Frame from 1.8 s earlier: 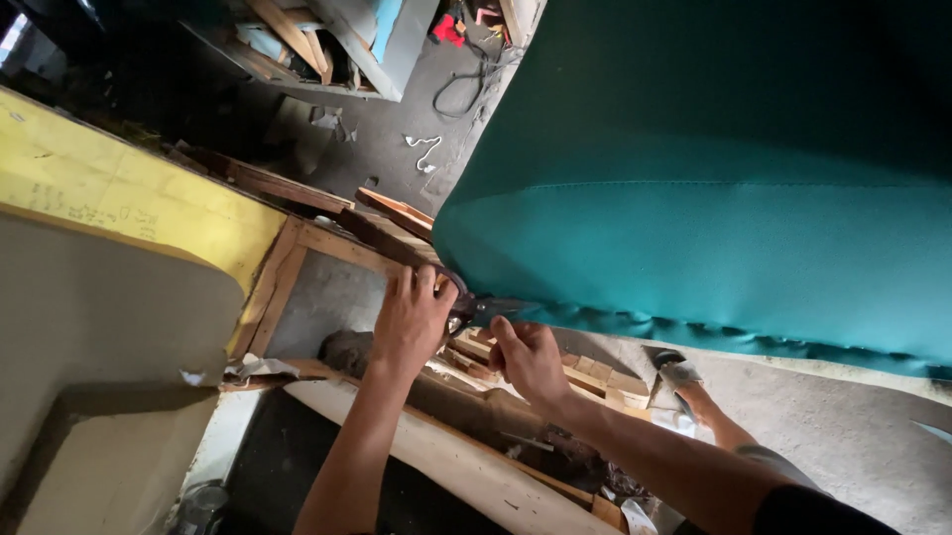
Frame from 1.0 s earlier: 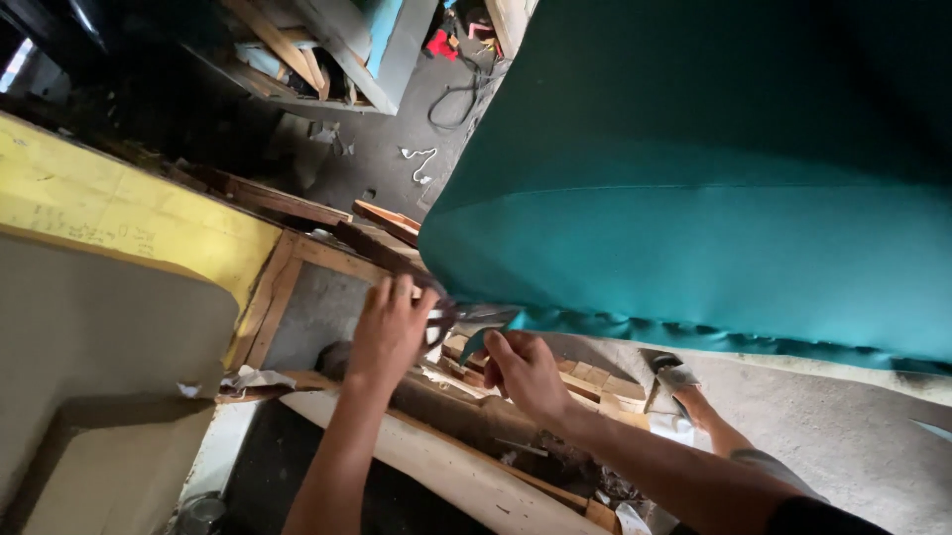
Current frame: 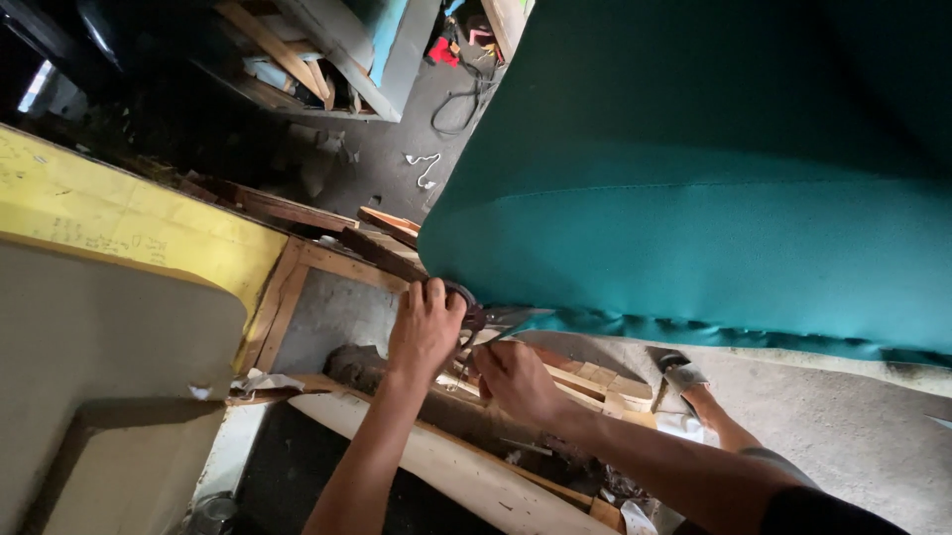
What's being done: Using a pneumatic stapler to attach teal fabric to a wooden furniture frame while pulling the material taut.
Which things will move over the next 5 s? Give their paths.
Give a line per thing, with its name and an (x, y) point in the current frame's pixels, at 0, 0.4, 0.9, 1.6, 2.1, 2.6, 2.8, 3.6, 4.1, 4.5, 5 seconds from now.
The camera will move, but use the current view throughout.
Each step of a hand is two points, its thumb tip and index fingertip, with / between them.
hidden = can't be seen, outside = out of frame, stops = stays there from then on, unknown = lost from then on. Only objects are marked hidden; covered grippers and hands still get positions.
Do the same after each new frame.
large metal scissors: (486, 317) (492, 314) (502, 315) (500, 320) (518, 314) (537, 318) (545, 316) (564, 316) (556, 316) (582, 313) (594, 314)
long teal fabric strip: (498, 337) (507, 338) (509, 341) (523, 358) (534, 354) (546, 364) (555, 364) (586, 382) (619, 425) (592, 391) (605, 399)
left hand: (451, 299)/(449, 307) (459, 300)/(457, 306) (471, 304)/(467, 307) (463, 317)/(464, 316) (485, 330)/(481, 306) (498, 305)/(495, 309) (508, 314)/(507, 303) (526, 304)/(519, 309) (503, 316)/(523, 304) (526, 319)/(546, 306) (555, 311)/(558, 305)
right hand: (475, 350)/(477, 387) (474, 353)/(478, 394) (473, 362)/(478, 399) (487, 391)/(518, 442) (489, 394)/(517, 444) (490, 415)/(518, 460) (489, 430)/(521, 468) (522, 481)/(563, 522) (581, 509)/(614, 531) (521, 483)/(566, 517) (514, 506)/outside

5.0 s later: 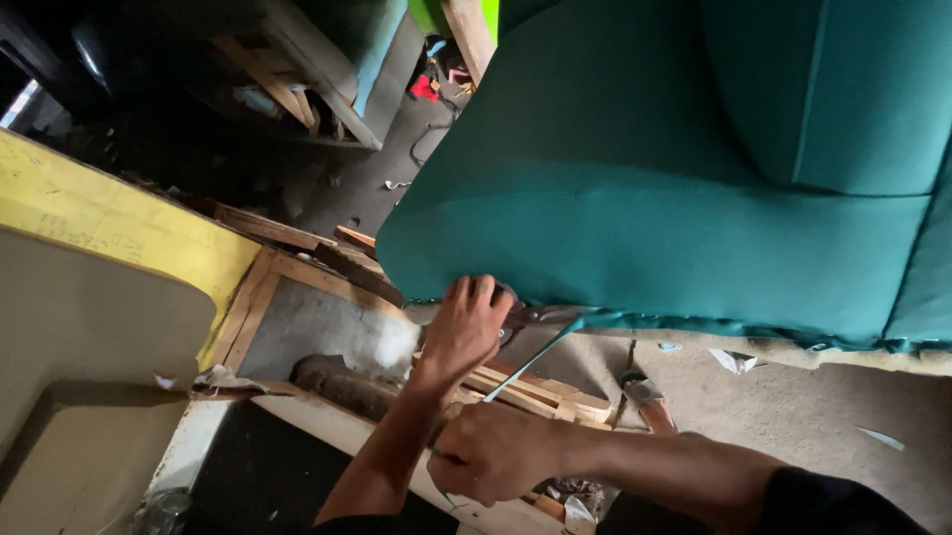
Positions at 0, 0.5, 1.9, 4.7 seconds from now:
large metal scissors: (528, 314) (531, 314) (547, 317) (649, 317)
long teal fabric strip: (518, 372) (532, 377) (541, 395) hidden
left hand: (494, 310)/(497, 306) (500, 302)/(500, 303) (505, 308)/(515, 307) (617, 320)/(621, 319)
right hand: (436, 462)/(485, 492) (463, 485)/(505, 491) (444, 517)/(494, 518) unknown

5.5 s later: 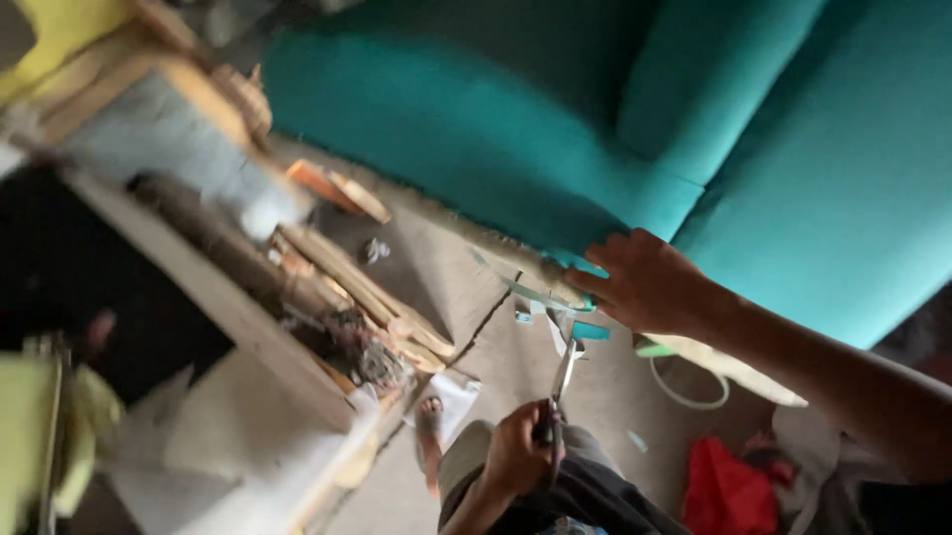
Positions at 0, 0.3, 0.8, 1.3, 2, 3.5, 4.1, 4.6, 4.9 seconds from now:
large metal scissors: (556, 398) (602, 392) (634, 340) (644, 334) (651, 329) (633, 325) (624, 316) (617, 304) (610, 299)
long teal fabric strip: (535, 294) (512, 296) (556, 284) (553, 307) (587, 316) (564, 320) (579, 324) (549, 315) (548, 306)
left hand: (558, 439)/(555, 418) (614, 426)/(601, 407) (680, 363)/(645, 358) (699, 352)/(662, 360) (727, 331)/(691, 358) (706, 339)/(678, 356) (688, 327)/(685, 344) (679, 305)/(664, 326) (672, 301)/(650, 319)
right hand: (601, 310)/(575, 273) (611, 263)/(571, 285) (564, 263)/(557, 295) (558, 263)/(582, 273) (538, 280)/(557, 278) (547, 279)/(560, 283) (550, 278)/(559, 282) (531, 283)/(538, 285) (528, 289)/(531, 288)

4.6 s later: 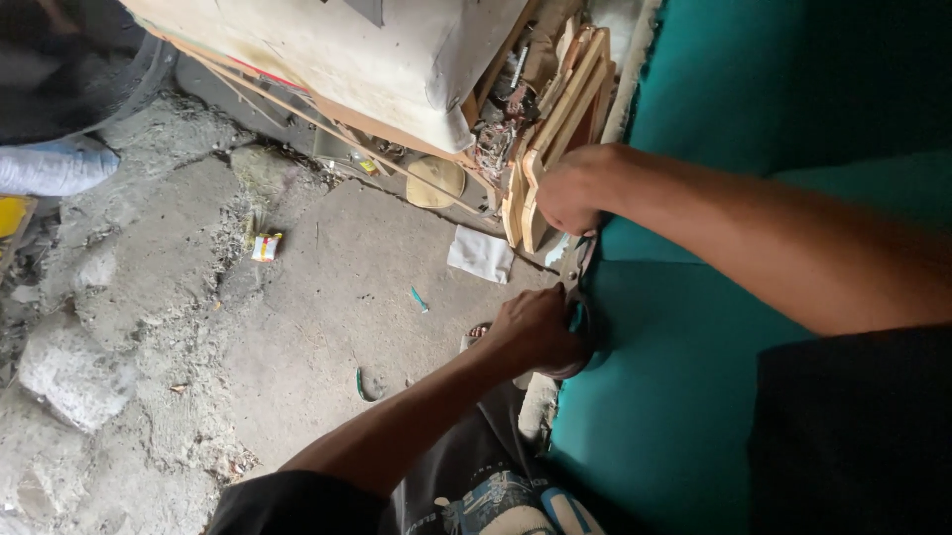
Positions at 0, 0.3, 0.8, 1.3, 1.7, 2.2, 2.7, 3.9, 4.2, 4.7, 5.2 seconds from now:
large metal scissors: (574, 278) (576, 267) (574, 262) (569, 267) (579, 272) (562, 272) (553, 275) (575, 251) (566, 261) (567, 252) (559, 259)
long teal fabric strip: (558, 250) (566, 249) (567, 237) (565, 243) (564, 236) (572, 224) (572, 220) (571, 224) (560, 220) (558, 225) (521, 205)
left hand: (586, 339)/(564, 337) (589, 327)/(567, 320) (581, 325)/(564, 311) (570, 329)/(546, 310) (598, 336)/(567, 320) (565, 337)/(529, 306) (541, 344)/(517, 311) (567, 289)/(556, 291) (558, 299)/(545, 288) (553, 284)/(551, 280) (541, 318)/(530, 270)
right hand: (585, 221)/(586, 232) (578, 221)/(581, 226) (571, 205)/(587, 217) (583, 193)/(593, 210) (580, 207)/(575, 226) (592, 200)/(580, 214) (596, 206)/(581, 212) (579, 194)/(590, 201) (582, 191)/(591, 197) (588, 202)/(596, 203) (576, 143)/(562, 139)

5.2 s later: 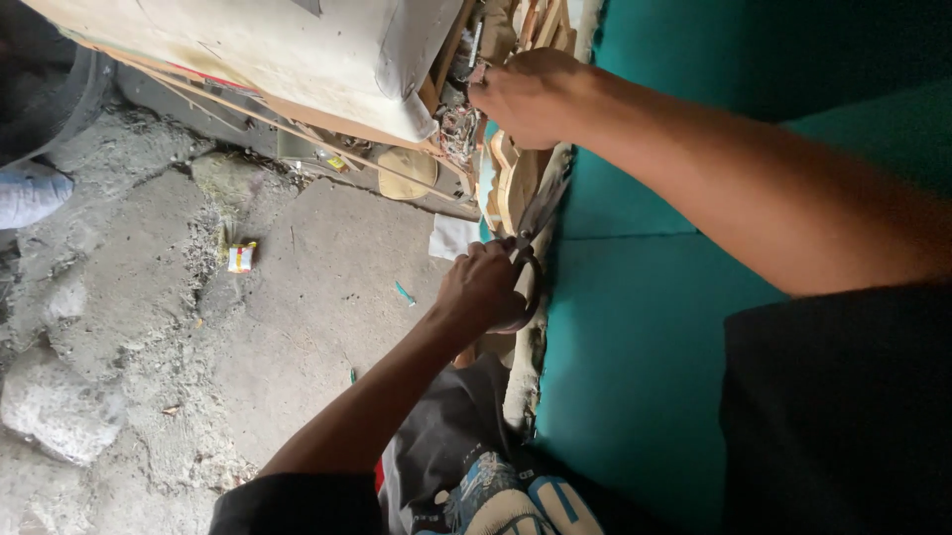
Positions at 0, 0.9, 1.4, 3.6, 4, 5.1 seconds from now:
large metal scissors: (527, 238) (479, 218) (465, 152) outside outside (545, 5)
long teal fabric strip: (486, 186) (429, 208) hidden hidden hidden hidden
left hand: (514, 300)/(499, 252) (480, 263)/(475, 253) (479, 172)/(479, 165) outside outside outside/(511, 11)
right hand: (530, 116)/(516, 113) (629, 50)/outside (641, 77)/(689, 14) unknown

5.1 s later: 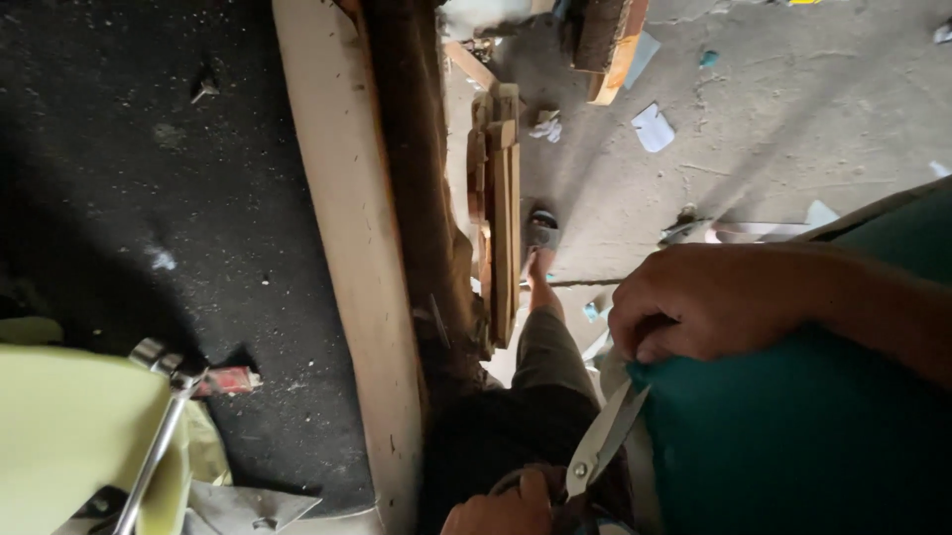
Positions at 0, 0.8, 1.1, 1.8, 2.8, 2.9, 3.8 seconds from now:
large metal scissors: (582, 470) (582, 454) (591, 431) (613, 400) (638, 359) (640, 354) (693, 294)
short teal fabric strip: (640, 374) (651, 364) (648, 357) (653, 361) (647, 319) (658, 309) (643, 221)
left hand: (559, 511)/(538, 492) (573, 489)/(540, 477) (552, 485)/(546, 474) (603, 479)/(607, 475) (624, 399)/(631, 414) (627, 390)/(629, 400) (672, 355)/(667, 357)
right hand: (648, 361)/(632, 368) (654, 357)/(655, 369) (657, 350)/(663, 365) (657, 352)/(661, 367) (618, 305)/(628, 327) (624, 291)/(624, 308) (601, 182)/(597, 189)

